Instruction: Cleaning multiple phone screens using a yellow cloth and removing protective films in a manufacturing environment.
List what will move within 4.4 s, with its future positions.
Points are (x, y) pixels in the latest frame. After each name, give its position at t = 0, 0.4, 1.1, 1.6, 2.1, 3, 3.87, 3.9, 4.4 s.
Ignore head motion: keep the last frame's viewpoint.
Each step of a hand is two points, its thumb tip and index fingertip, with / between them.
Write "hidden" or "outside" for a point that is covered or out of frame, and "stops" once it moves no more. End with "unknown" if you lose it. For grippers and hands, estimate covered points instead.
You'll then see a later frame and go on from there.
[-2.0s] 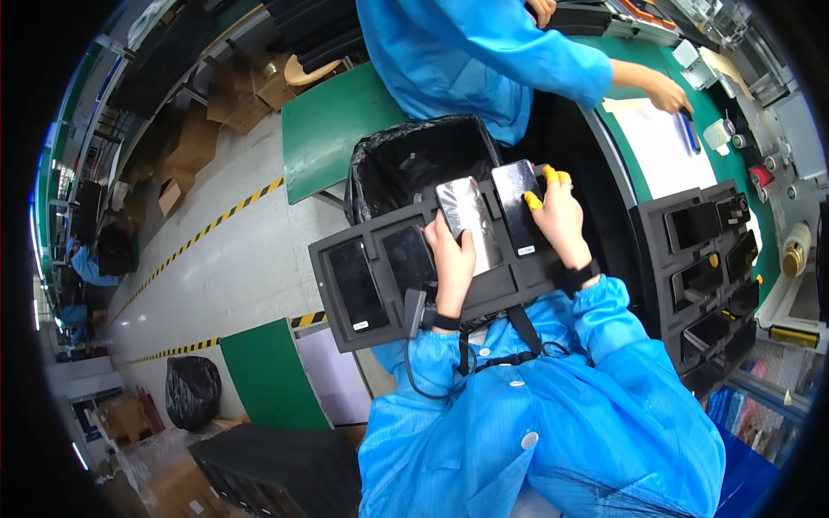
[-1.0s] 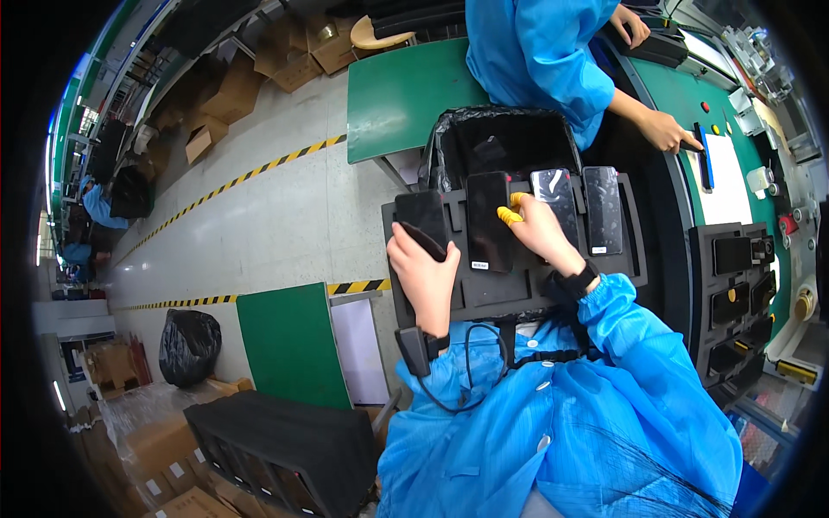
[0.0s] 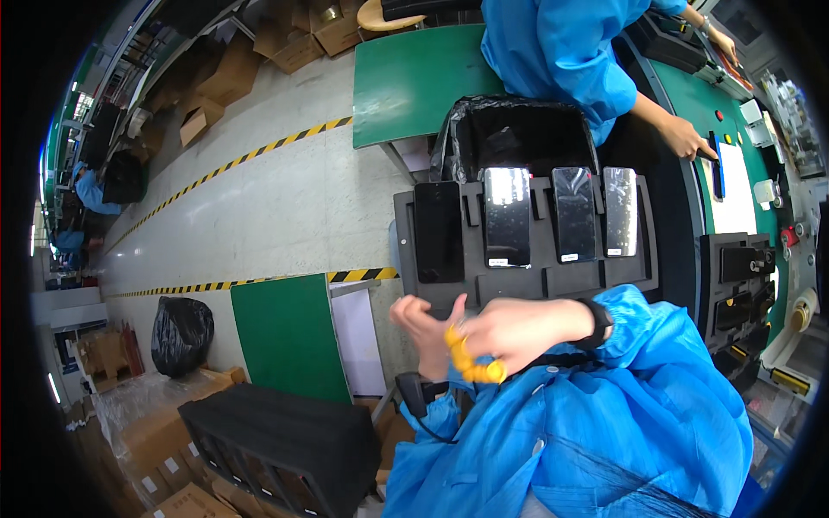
clear protective film: (620, 211) (620, 211) (620, 211) (620, 211) (619, 228) (614, 281) hidden hidden hidden
small white cloth: hidden hidden hidden hidden hidden (685, 277) (626, 253) stops
left hand: (456, 301)/(426, 306) (508, 286)/(512, 267) (566, 292)/(570, 276) (573, 271)/(576, 245) (611, 293)/(618, 278) (610, 265)/(612, 260) (616, 257)/(608, 239) (617, 256)/(608, 240) (603, 273)/(603, 266)
right hand: (478, 359)/(475, 344) (529, 182)/(532, 176) (585, 209)/(584, 200) (580, 191)/(582, 185) (641, 195)/(637, 187) (665, 282)/(668, 258) (639, 259)/(636, 227) (639, 260)/(633, 230) (627, 260)/(630, 248)

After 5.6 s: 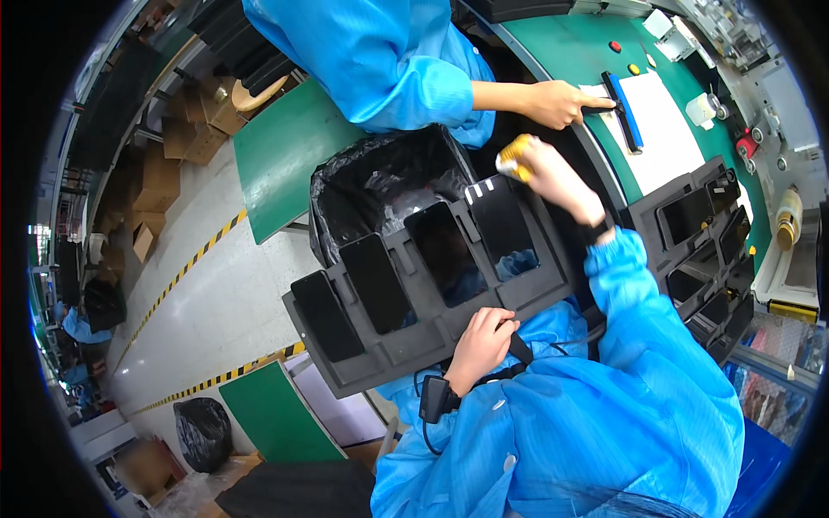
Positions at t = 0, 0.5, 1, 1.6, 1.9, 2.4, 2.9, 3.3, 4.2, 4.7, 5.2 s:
small white cloth: (508, 163) (499, 160) (465, 178) (463, 252) (472, 273) (447, 296) (451, 248) (448, 221) (442, 185) (398, 273) (389, 272)
left hand: (515, 332)/(514, 328) (516, 331)/(514, 327) (515, 330)/(515, 326) (513, 332)/(517, 323) (513, 333)/(517, 324) (515, 332)/(519, 322) (516, 334)/(520, 324) (516, 332)/(520, 323) (515, 333)/(520, 323) (466, 356)/(461, 342) (461, 353)/(461, 344)
right hand: (517, 172)/(511, 161) (513, 174)/(505, 163) (481, 190)/(471, 184) (477, 248)/(466, 243) (484, 269)/(472, 263) (461, 288)/(449, 283) (468, 240)/(449, 238) (459, 218)/(447, 210) (457, 197)/(449, 188) (419, 284)/(403, 274) (402, 266)/(390, 259)

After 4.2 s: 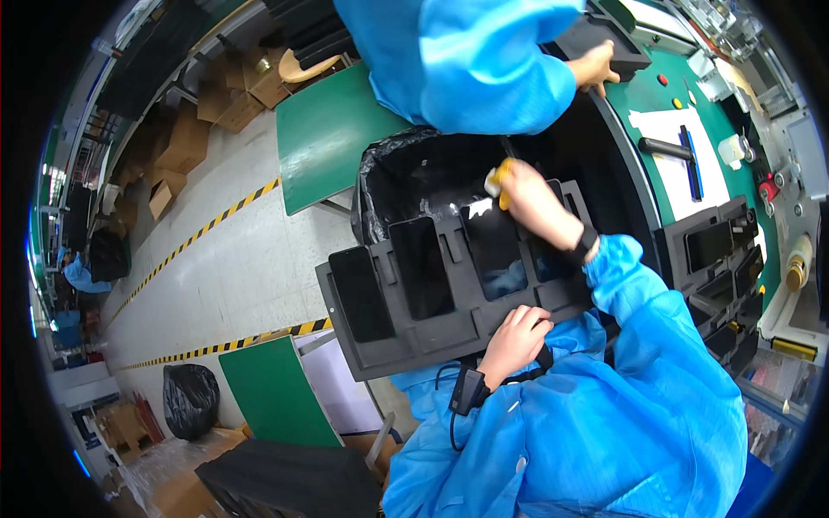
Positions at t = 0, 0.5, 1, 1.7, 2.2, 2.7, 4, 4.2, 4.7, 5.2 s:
black foam tray: (461, 285) (460, 285) (460, 289) (459, 294) (458, 297) (449, 300) (448, 297) (446, 295) (465, 282) (552, 307)
small white cloth: (494, 183) (441, 261) (431, 259) (421, 267) (409, 284) (365, 223) (407, 226) (508, 211) (589, 245) (662, 337)
left hand: (543, 334)/(549, 325) (494, 351)/(492, 337) (490, 348)/(491, 339) (490, 346)/(494, 335) (493, 346)/(496, 337) (474, 356)/(473, 348) (474, 353)/(471, 344) (430, 353)/(425, 343) (360, 361)/(340, 342) (371, 348)/(353, 312)
right hand: (506, 196)/(500, 186) (459, 274)/(445, 262) (446, 255)/(435, 246) (438, 266)/(422, 258) (428, 276)/(407, 269) (383, 240)/(369, 232) (417, 229)/(407, 217) (520, 215)/(517, 201) (593, 247)/(583, 237) (656, 345)/(658, 336)

